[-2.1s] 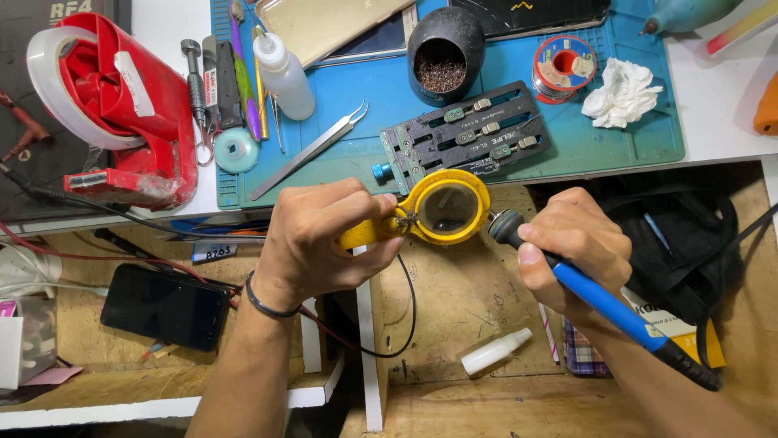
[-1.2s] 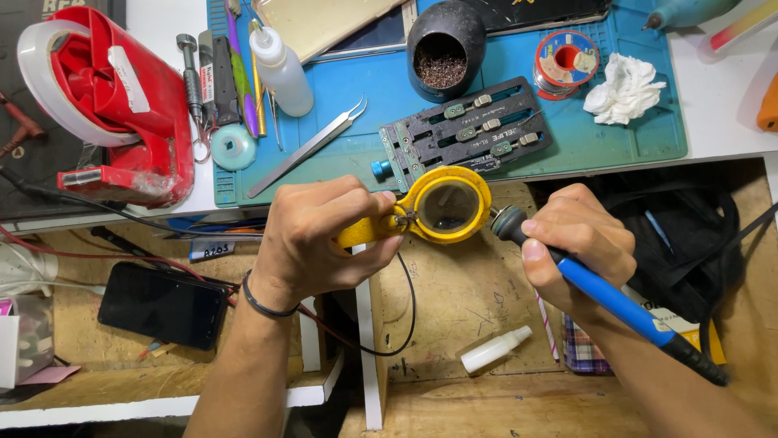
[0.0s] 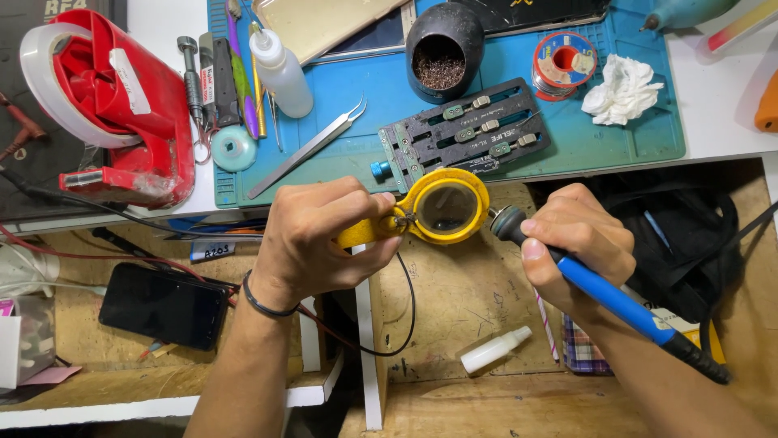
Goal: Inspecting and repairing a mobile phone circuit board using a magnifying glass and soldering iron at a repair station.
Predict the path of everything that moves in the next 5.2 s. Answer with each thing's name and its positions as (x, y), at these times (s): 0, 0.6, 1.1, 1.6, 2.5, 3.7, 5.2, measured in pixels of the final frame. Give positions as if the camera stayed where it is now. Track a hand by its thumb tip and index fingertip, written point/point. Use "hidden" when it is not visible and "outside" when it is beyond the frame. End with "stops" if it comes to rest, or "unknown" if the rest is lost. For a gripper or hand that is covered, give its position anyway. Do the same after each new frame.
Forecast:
yellow magnifying glass: (423, 213) (422, 212) (421, 211) (421, 212) (421, 211) (420, 209) (378, 167)
blue soldering iron: (599, 290) (600, 290) (599, 288) (601, 289) (601, 290) (602, 289) (627, 290)
left hand: (396, 229)/(390, 219) (391, 227)/(388, 218) (391, 226)/(388, 217) (391, 227)/(388, 218) (392, 228)/(388, 217) (391, 227)/(385, 217) (358, 199)/(352, 167)
right hand: (526, 239)/(520, 231) (528, 240)/(521, 229) (526, 240)/(520, 231) (528, 240)/(521, 229) (529, 239)/(522, 228) (529, 237)/(522, 229) (565, 241)/(554, 234)

